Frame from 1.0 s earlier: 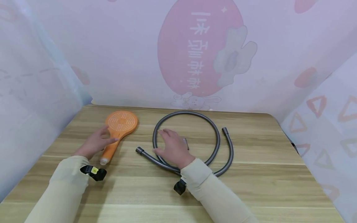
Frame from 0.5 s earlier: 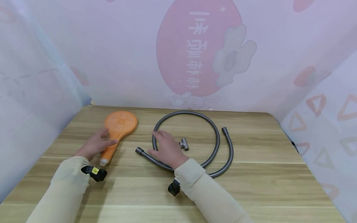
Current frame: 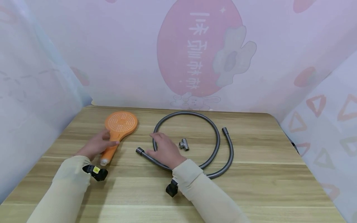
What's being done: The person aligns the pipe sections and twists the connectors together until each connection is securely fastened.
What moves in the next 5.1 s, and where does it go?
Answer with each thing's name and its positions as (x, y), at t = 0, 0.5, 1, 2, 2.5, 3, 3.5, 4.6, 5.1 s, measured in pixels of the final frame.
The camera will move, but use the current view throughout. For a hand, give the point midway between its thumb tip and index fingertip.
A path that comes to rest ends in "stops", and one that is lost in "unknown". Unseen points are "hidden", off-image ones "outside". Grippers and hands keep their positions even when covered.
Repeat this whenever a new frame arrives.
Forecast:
right hand: (143, 142) (139, 144) (136, 145) (134, 149) (133, 150) (133, 152) (135, 151) (135, 152) (135, 149)

